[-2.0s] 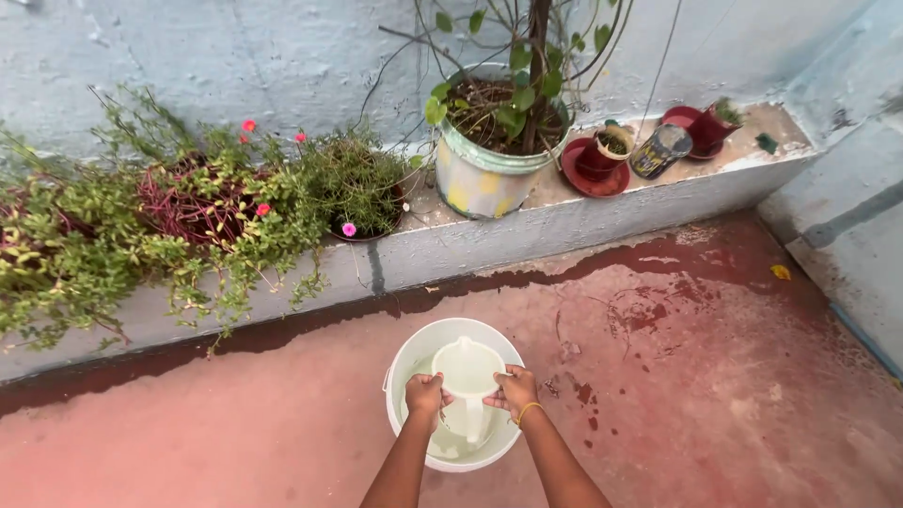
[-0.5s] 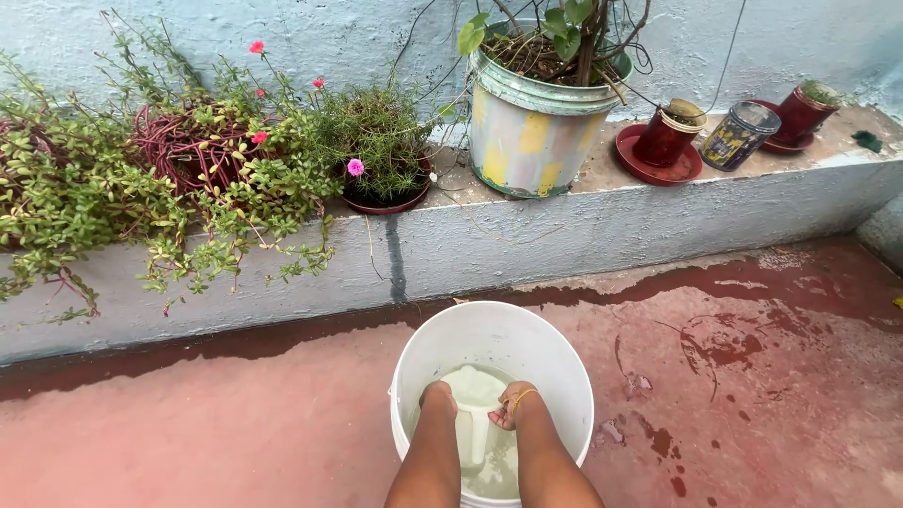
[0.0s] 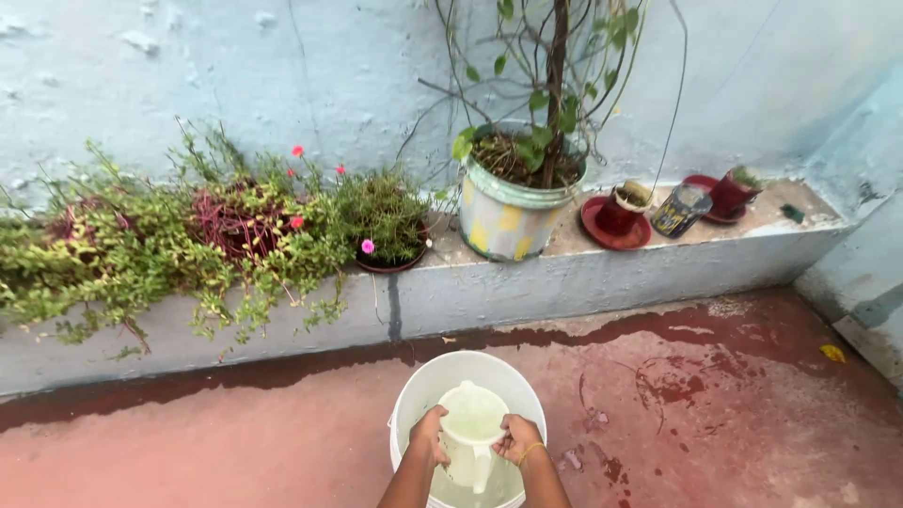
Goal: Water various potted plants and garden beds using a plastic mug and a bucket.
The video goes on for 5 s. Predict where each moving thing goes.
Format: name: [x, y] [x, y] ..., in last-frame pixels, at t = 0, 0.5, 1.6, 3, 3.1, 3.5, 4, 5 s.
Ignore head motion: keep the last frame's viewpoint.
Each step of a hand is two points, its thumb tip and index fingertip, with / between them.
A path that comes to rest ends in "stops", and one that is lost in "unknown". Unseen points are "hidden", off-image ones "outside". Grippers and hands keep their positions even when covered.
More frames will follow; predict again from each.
cream plastic mug: [471, 421] [478, 374] [239, 296] hidden hidden hidden hidden hidden
left hand: [446, 406]/[441, 423] [440, 368]/[436, 378] [145, 305]/[153, 312] unknown
right hand: [501, 420]/[503, 422] [512, 378]/[517, 374] [309, 307]/[328, 293] unknown

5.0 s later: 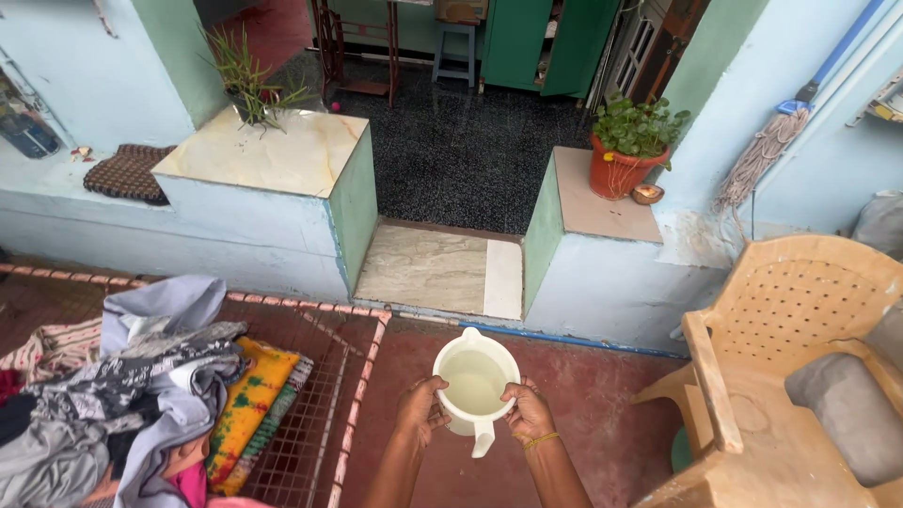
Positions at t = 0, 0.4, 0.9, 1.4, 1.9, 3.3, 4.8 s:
cream plastic mug: [476, 382] [480, 304] [532, 221] [571, 154] [587, 118] [628, 105] [638, 82]
left hand: [443, 382]/[442, 381] [455, 297]/[450, 300] [510, 209]/[507, 218] [550, 150]/[545, 155] [571, 109]/[573, 115] [635, 80]/[640, 87] [640, 56]/[650, 61]
right hand: [503, 393]/[512, 383] [505, 318]/[516, 310] [550, 242]/[560, 239] [597, 159]/[596, 172] [610, 111]/[624, 98] [656, 107]/[662, 113] [669, 88]/[678, 88]

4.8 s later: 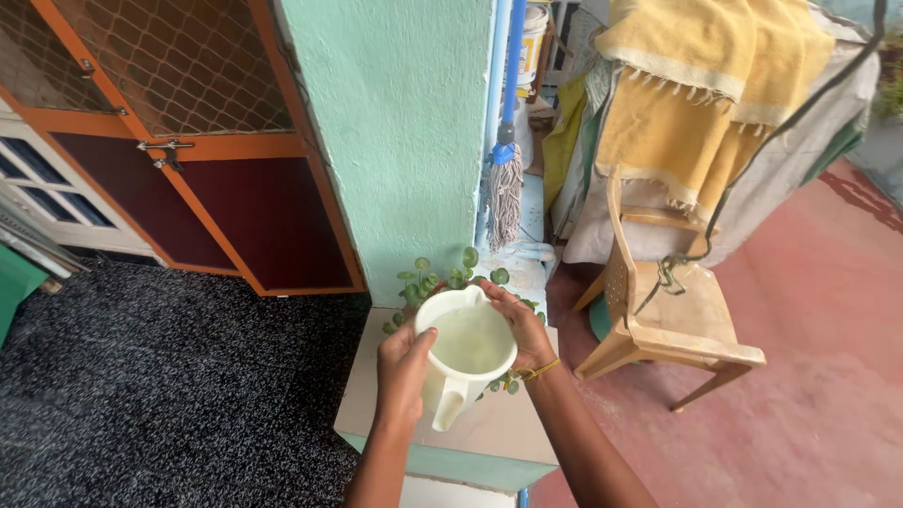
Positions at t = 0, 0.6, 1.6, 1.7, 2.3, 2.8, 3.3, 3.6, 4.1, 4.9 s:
cream plastic mug: [464, 346] [630, 479] outside outside hidden hidden hidden hidden hidden hidden
left hand: [434, 332]/[442, 315] [599, 453]/[612, 449] outside outside unknown
right hand: [491, 303]/[477, 284] [696, 456]/[685, 413] outside unknown

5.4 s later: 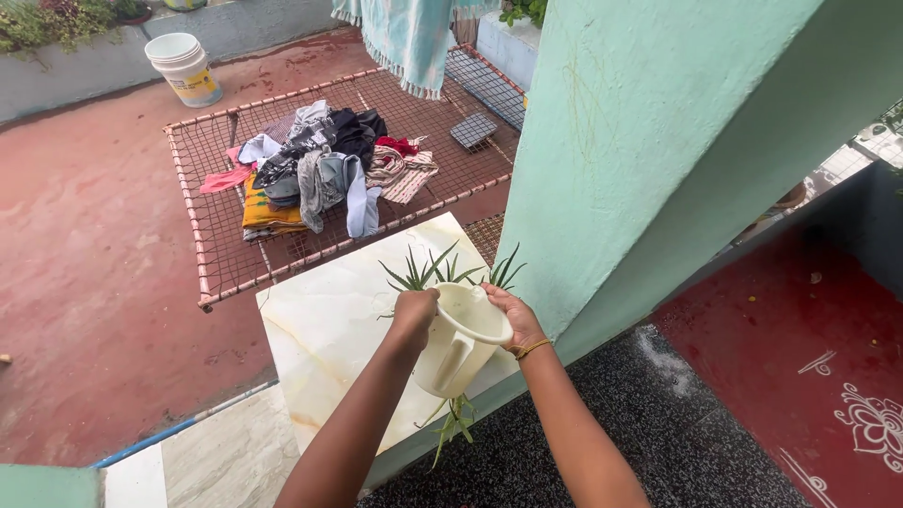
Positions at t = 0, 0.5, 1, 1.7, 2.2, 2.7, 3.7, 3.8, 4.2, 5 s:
cream plastic mug: [460, 336] [458, 337] [459, 340] [456, 375] [553, 419] [770, 429] outside outside outside [812, 206]
left hand: [437, 291]/[440, 304] [434, 291]/[437, 303] [435, 293]/[438, 306] [421, 349]/[423, 366] [526, 395]/[527, 407] [730, 406]/[730, 413] [878, 263]/[884, 274] [878, 254]/[886, 263] [867, 233]/[872, 244] [789, 182]/[797, 191]
right hand: [489, 295]/[477, 285] [484, 299]/[475, 288] [486, 302]/[476, 291] [485, 331]/[476, 305] [594, 373]/[579, 344] [817, 400]/[801, 361] outside outside outside/[894, 201] [809, 175]/[792, 176]

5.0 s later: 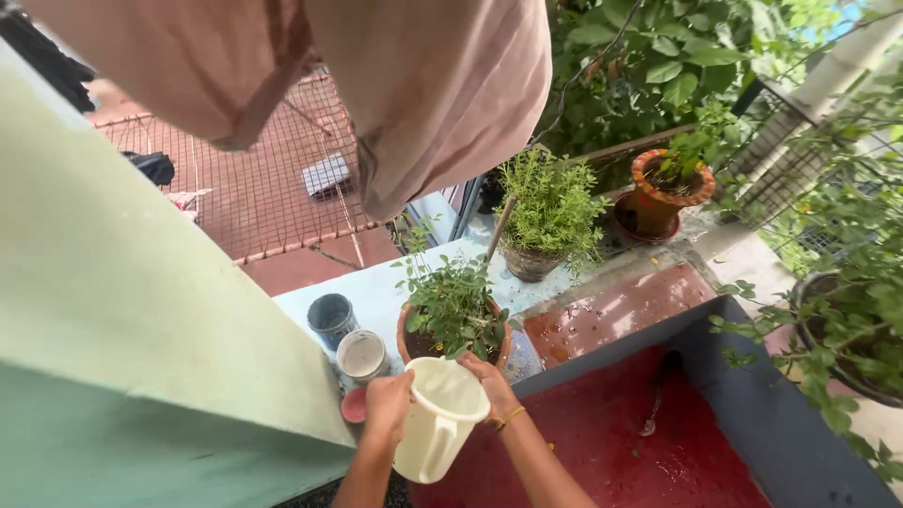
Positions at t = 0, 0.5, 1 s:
cream plastic mug: [439, 415] [443, 392] [525, 373]
left hand: [411, 372]/[417, 389] [411, 363]/[423, 367] [487, 375]/[495, 378]
right hand: [465, 359]/[450, 352] [463, 342]/[454, 340] [535, 331]/[518, 314]

